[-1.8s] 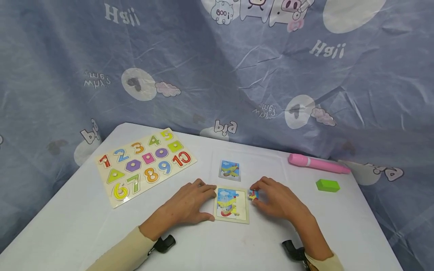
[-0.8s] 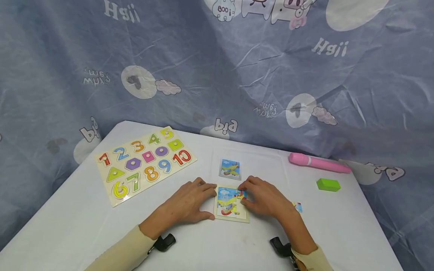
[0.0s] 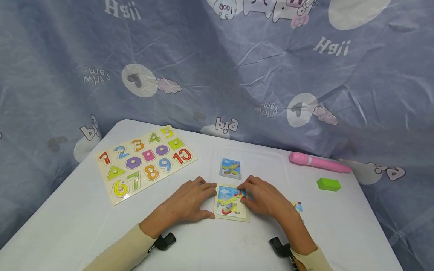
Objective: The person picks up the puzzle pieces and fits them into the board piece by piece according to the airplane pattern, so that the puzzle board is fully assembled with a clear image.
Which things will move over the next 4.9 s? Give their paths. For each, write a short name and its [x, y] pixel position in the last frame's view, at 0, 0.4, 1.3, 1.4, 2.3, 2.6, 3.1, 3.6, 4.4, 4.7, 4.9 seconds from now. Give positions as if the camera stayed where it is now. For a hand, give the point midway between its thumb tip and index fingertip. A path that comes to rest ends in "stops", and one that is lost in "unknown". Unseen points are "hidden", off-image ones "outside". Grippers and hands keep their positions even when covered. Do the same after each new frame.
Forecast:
blue and yellow puzzle piece: [298, 206] [298, 206] [298, 206] [298, 206] [298, 206] [298, 206] [298, 206] [297, 206] [288, 205] [282, 205] [278, 204]
right hand: [245, 196] [245, 197] [260, 197] [262, 198] [285, 202] [293, 204] [301, 208] [302, 208] [294, 207] [287, 207] [283, 206]

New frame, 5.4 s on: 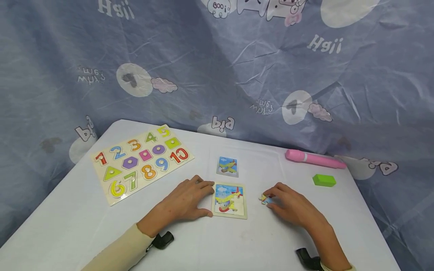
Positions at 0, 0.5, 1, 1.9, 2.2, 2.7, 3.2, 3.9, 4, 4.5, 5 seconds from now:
blue and yellow puzzle piece: [266, 200] [259, 200] [248, 201] [239, 200] stops
right hand: [272, 202] [265, 202] [254, 202] [245, 201] [244, 202] [244, 203] [245, 203] [256, 204] [259, 205] [270, 207] [283, 212]

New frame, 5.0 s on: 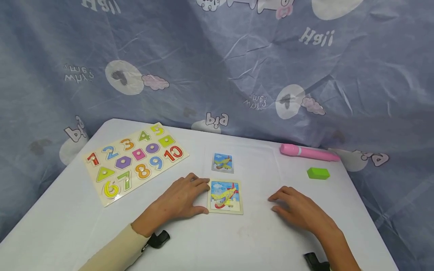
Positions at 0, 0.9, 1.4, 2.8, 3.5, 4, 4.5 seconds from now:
white puzzle piece with yellow wing tip: hidden [291, 212] [292, 213] [271, 209] [257, 206] [244, 205] [235, 205]
right hand: [277, 206] [292, 214] [295, 216] [276, 212] [262, 209] [248, 208] [241, 208]

